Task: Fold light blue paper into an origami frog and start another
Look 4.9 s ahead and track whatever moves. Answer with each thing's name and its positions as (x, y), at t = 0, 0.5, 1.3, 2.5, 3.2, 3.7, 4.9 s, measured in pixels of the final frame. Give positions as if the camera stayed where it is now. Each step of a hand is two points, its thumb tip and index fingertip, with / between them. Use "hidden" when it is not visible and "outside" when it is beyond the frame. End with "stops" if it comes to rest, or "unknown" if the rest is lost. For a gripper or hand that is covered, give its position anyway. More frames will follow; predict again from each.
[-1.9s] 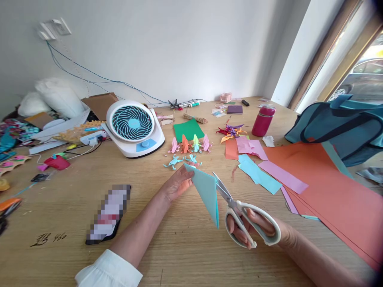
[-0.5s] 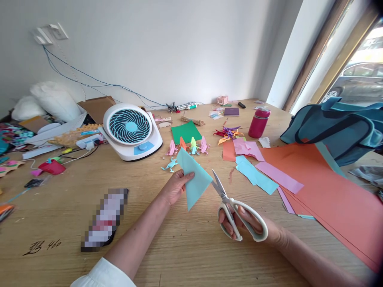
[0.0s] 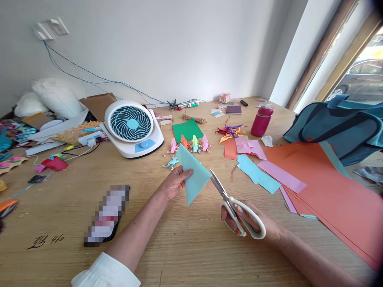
light blue paper folded into a triangle: (195, 175) (194, 174) (192, 174) (194, 177) (196, 179) (198, 183) (202, 188)
left hand: (194, 171)/(195, 168) (193, 170)/(193, 167) (191, 171)/(193, 167) (194, 174)/(196, 171) (196, 176)/(198, 173) (199, 181)/(202, 177) (198, 175)/(200, 173)

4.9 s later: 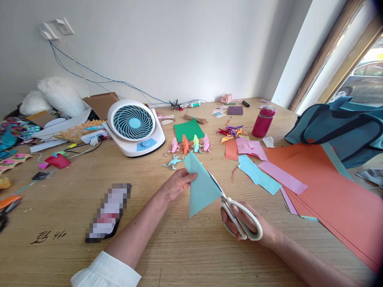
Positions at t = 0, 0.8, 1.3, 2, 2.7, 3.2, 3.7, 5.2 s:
light blue paper folded into a triangle: (202, 187) (204, 191) (205, 193) (206, 196) (207, 199) (209, 203) (210, 207) (214, 212)
left hand: (199, 175)/(201, 173) (202, 179)/(205, 177) (204, 181)/(208, 178) (201, 174)/(203, 173) (204, 178)/(206, 176) (206, 180)/(208, 177) (209, 183)/(211, 181) (211, 180)/(211, 180)
right hand: (231, 207)/(225, 224) (230, 206)/(223, 223) (230, 206)/(223, 222) (229, 207)/(224, 224) (230, 206)/(224, 224) (229, 206)/(236, 233) (229, 206)/(236, 231) (231, 206)/(235, 224)

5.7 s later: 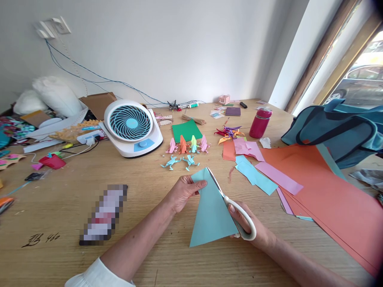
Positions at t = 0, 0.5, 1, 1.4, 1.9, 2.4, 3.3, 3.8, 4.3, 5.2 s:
white-handled scissors: (227, 201) (227, 201) (229, 196) (235, 179) (234, 181) stops
light blue paper folded into a triangle: (211, 214) (212, 216) (209, 215) (202, 205) (200, 205) (199, 212) (198, 192) (200, 190) (200, 194) (201, 207)
light blue paper strip: hidden hidden hidden hidden (211, 180) (216, 182) (255, 174) stops
left hand: (209, 183)/(209, 183) (211, 185)/(211, 185) (210, 184)/(209, 184) (201, 177)/(198, 176) (201, 177)/(199, 175) (205, 182)/(203, 179) (189, 166)/(188, 168) (187, 166)/(185, 169) (186, 168)/(186, 169) (192, 188)/(195, 185)
right hand: (226, 207)/(231, 224) (227, 204)/(235, 221) (232, 197)/(229, 220) (237, 190)/(242, 195) (238, 186)/(236, 183) (232, 189)/(233, 194) (212, 200)/(210, 196) (211, 204)/(207, 200) (206, 209)/(203, 196) (226, 202)/(214, 198)

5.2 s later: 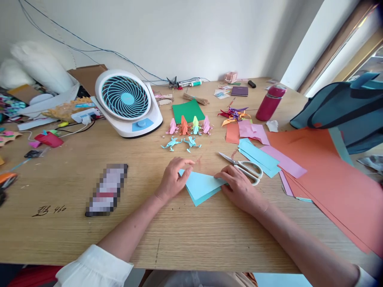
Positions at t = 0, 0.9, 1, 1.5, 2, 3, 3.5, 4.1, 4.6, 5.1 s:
light blue paper folded into a triangle: (201, 187) (200, 187) (200, 187) (201, 191) (202, 196) (201, 198) (202, 199) (206, 176) (213, 177) (214, 181)
left hand: (192, 168)/(196, 165) (204, 197)/(214, 187) (204, 197)/(213, 188) (206, 206)/(211, 197) (201, 197)/(201, 203) (210, 199)/(208, 189) (208, 204)/(208, 192) (209, 176)/(210, 169) (213, 179)/(223, 168) (213, 180)/(223, 171)
right hand: (227, 183)/(215, 179) (222, 188)/(215, 190) (222, 188)/(215, 189) (225, 199)/(219, 200) (227, 195)/(226, 200) (226, 198)/(226, 196) unknown

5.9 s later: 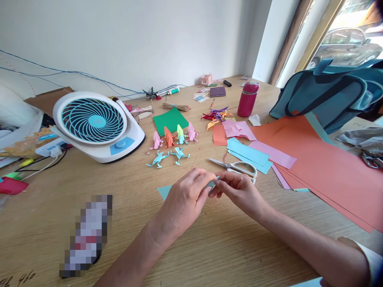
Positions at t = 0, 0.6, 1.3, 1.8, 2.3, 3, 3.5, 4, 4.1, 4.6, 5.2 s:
light blue paper folded into a triangle: (191, 191) (190, 191) (197, 190) (196, 191) (197, 193) (197, 191) (196, 191) (198, 198) stops
left hand: (206, 188)/(217, 184) (206, 188)/(219, 181) (209, 186)/(220, 182) (208, 186)/(220, 183) (207, 186)/(212, 185) (199, 182)/(197, 186) (199, 181)/(196, 179) (201, 186)/(204, 190) stops
right hand: (213, 181)/(208, 185) (214, 180)/(207, 182) (214, 181)/(207, 181) (213, 182)/(206, 181) (214, 181)/(206, 182) (219, 177)/(213, 179) (222, 175)/(215, 177) (215, 182)/(214, 184) (215, 180)/(216, 184) (218, 176)/(216, 188) (222, 173)/(211, 179)

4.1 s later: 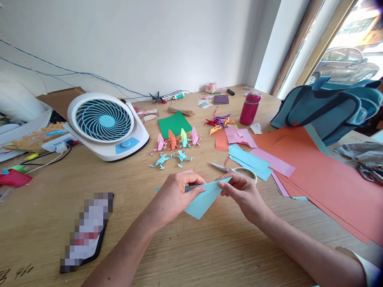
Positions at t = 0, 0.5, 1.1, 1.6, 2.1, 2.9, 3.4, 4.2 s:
light blue paper folded into a triangle: (201, 199) (201, 197) (201, 197) (199, 200) (199, 196) (192, 198) (186, 211) (191, 218)
left hand: (204, 188)/(206, 192) (202, 187)/(204, 191) (202, 187)/(204, 191) (202, 191)/(204, 193) (192, 189)/(194, 190) (187, 188)/(185, 194) (182, 199)/(180, 203) (187, 202)/(187, 204)
right hand: (218, 182)/(218, 187) (220, 179)/(218, 191) (224, 176)/(213, 182) (219, 183)/(219, 189) (224, 178)/(223, 183) (218, 183)/(219, 190) (212, 198)/(214, 204) (219, 208)/(219, 208)

